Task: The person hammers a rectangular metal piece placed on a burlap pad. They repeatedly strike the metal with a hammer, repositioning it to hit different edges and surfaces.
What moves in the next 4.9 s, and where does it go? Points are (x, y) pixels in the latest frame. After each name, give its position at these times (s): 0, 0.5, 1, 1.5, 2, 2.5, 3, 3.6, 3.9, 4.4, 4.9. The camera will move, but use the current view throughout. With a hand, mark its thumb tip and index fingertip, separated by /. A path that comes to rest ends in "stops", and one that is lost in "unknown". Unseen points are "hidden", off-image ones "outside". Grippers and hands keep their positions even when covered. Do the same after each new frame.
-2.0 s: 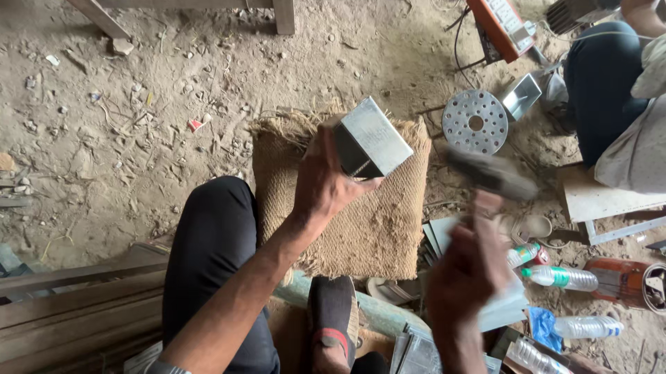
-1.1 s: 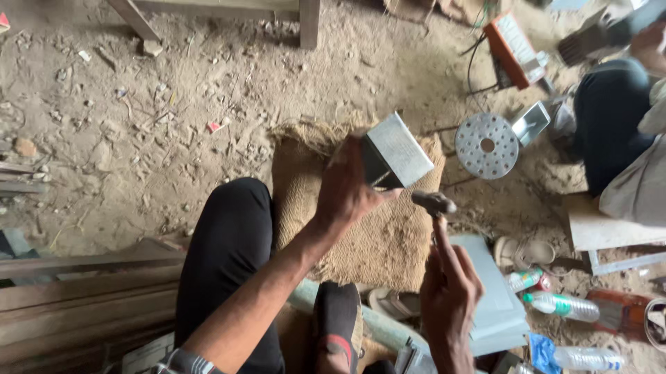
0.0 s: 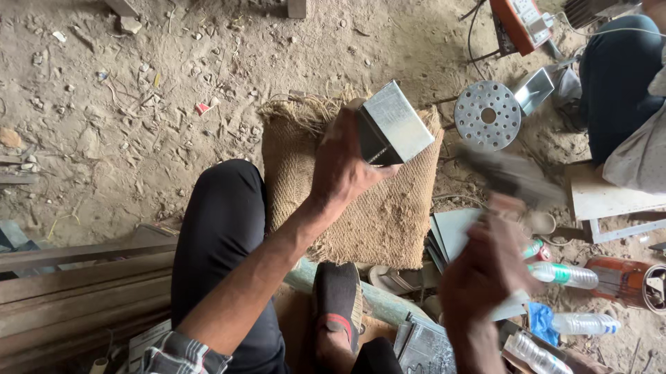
rectangular sheet-metal box: (393, 126) (391, 126) (389, 118) (364, 120) (383, 168) (377, 156) (380, 157) (380, 153) (381, 152) (391, 162) (370, 158)
ball-peen hammer: (505, 205) (537, 229) (429, 246) (408, 247) (432, 243) (604, 254) (465, 208) (429, 212) (622, 243) (480, 275) (497, 290)
left hand: (401, 166)/(358, 105) (400, 164)/(356, 104) (408, 157)/(362, 99) (385, 140)/(332, 87) (399, 208)/(347, 138) (395, 190)/(348, 134) (393, 192)/(353, 133) (392, 190)/(351, 130) (393, 185)/(353, 131) (396, 206)/(380, 144) (389, 184)/(405, 179)
right hand: (506, 229)/(521, 203) (505, 238)/(519, 201) (422, 276)/(426, 250) (408, 275)/(412, 245) (429, 264)/(438, 236) (456, 263)/(469, 226) (468, 248)/(477, 210) (439, 249)/(440, 209) (521, 250)/(551, 218) (470, 286)/(488, 259) (486, 298)/(508, 274)

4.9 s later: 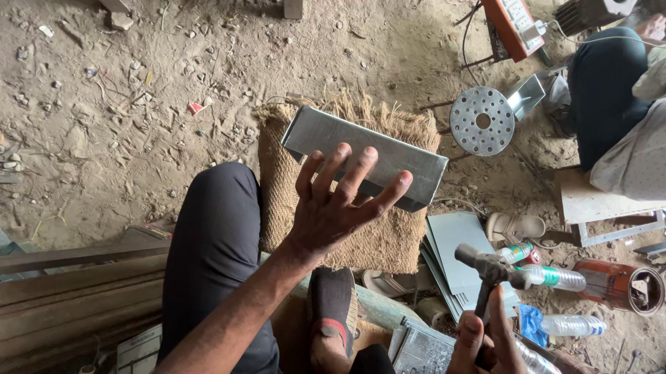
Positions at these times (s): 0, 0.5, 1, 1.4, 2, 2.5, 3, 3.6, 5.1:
rectangular sheet-metal box: (364, 158) (349, 193) (352, 190) (344, 184) (379, 186) (389, 199) (396, 187) (401, 189) (382, 187)
ball-peen hammer: (487, 288) (487, 285) (465, 272) (533, 282) (465, 280) (440, 228) (456, 211) (441, 217) (442, 276)
left hand: (382, 184)/(399, 179) (382, 222)/(378, 175) (362, 231)/(374, 154) (361, 221)/(365, 143) (379, 230)/(356, 144) (395, 238)/(374, 151) (398, 228)/(378, 144) (424, 190)/(399, 150) (394, 234)/(370, 149)
right hand: (477, 296)/(498, 272) (475, 305)/(500, 280) (456, 301)/(475, 271) (508, 294)/(544, 278) (444, 285)/(445, 272) (426, 235)/(413, 229) (431, 220)/(426, 226) (419, 214)/(416, 220) (440, 309)/(464, 277)

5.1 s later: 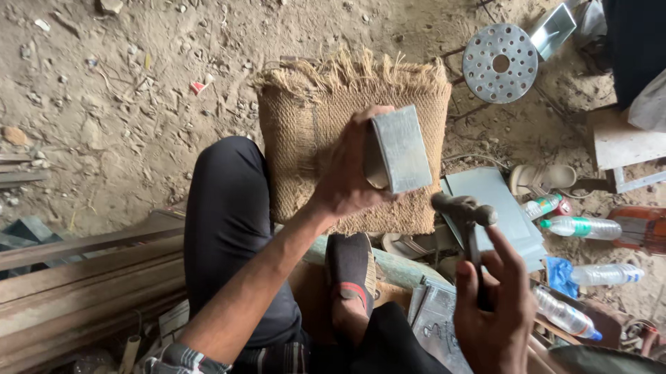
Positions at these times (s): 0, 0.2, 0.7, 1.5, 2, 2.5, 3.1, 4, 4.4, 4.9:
rectangular sheet-metal box: (399, 150) (397, 143) (400, 142) (386, 170) (342, 160) stops
ball-peen hammer: (469, 237) (499, 264) (455, 244) (460, 257) (471, 246) (506, 208) (509, 183) (499, 160) (515, 149) (427, 203)
left hand: (415, 198)/(383, 110) (407, 192)/(378, 107) (413, 189)/(386, 105) (406, 206)/(392, 104) (386, 189)/(374, 135) (368, 142)/(367, 135) (369, 141)/(368, 131) (365, 153)/(368, 124) (368, 142)/(369, 127) (370, 140)/(366, 127)
right hand: (469, 270)/(493, 236) (485, 260)/(508, 238) (453, 259)/(460, 240) (465, 282)/(477, 253) (459, 268)/(475, 237) (487, 229)/(510, 207) (485, 205)/(488, 187) (478, 191)/(503, 160) (486, 182)/(518, 148) (426, 231)/(429, 196)

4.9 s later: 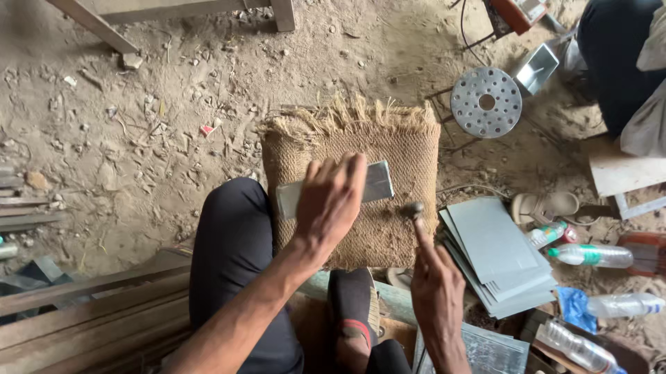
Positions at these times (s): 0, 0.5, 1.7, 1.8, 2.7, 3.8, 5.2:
rectangular sheet-metal box: (334, 189) (378, 216) (341, 192) (342, 185) (337, 185) (355, 178) (383, 134)
ball-peen hammer: (418, 225) (416, 238) (423, 197) (439, 190) (438, 222) (455, 242) (436, 221)
left hand: (357, 169)/(353, 157) (356, 200)/(345, 187) (359, 177)/(366, 152) (360, 172)/(364, 155) (359, 202)/(358, 167) (369, 183)/(361, 182) (393, 164)/(381, 148)
right hand: (419, 253)/(420, 219) (413, 255)/(416, 227) (431, 219)/(433, 180) (441, 226)/(444, 188) (440, 253)/(447, 219) (449, 272)/(465, 239) (443, 256)/(447, 225)

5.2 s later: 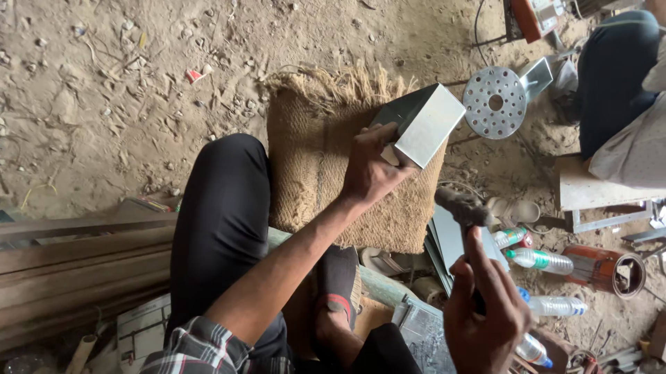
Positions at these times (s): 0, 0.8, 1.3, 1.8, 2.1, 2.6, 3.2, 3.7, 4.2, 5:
rectangular sheet-metal box: (419, 125) (418, 122) (417, 121) (420, 123) (421, 118) (419, 119) (419, 120) (424, 133) (384, 157) (375, 183)
ball-peen hammer: (468, 229) (622, 269) (494, 201) (451, 176) (575, 234) (447, 181) (495, 152) (523, 219) (496, 256) (526, 274)
left hand: (423, 158)/(413, 138) (426, 153)/(413, 135) (424, 150)/(413, 133) (426, 146)/(417, 135) (423, 146)/(414, 133) (425, 147)/(414, 129) (426, 157)/(415, 134) (427, 158)/(425, 137) (392, 190)/(410, 162) (389, 158)/(388, 157)
right hand: (468, 265)/(480, 235) (488, 270)/(497, 267) (461, 218)/(461, 213) (465, 229)/(459, 228) (473, 235)/(466, 229) (454, 231)/(453, 211) (475, 185)/(483, 149) (494, 253)/(537, 220) (476, 286)/(510, 262) (508, 303)/(537, 283)

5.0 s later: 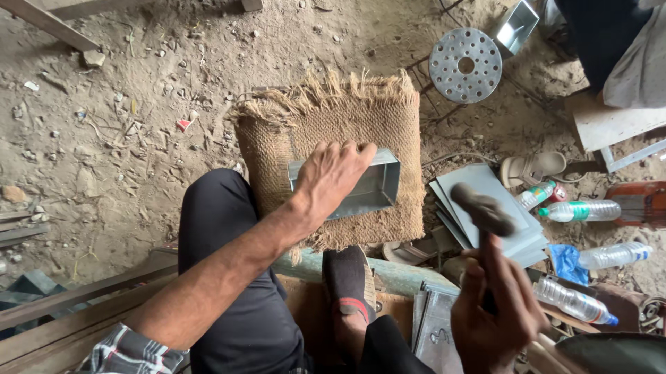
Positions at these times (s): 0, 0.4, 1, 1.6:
rectangular sheet-metal box: (346, 184) (346, 191) (347, 175) (397, 185)
ball-peen hammer: (486, 231) (403, 228) (462, 250) (424, 220)
left hand: (351, 157)/(350, 157) (351, 164)/(353, 162) (307, 214)/(293, 128) (386, 220)/(452, 145)
right hand: (478, 264)/(497, 237) (418, 257)/(414, 221) (459, 280)/(472, 247) (425, 248)/(431, 216)

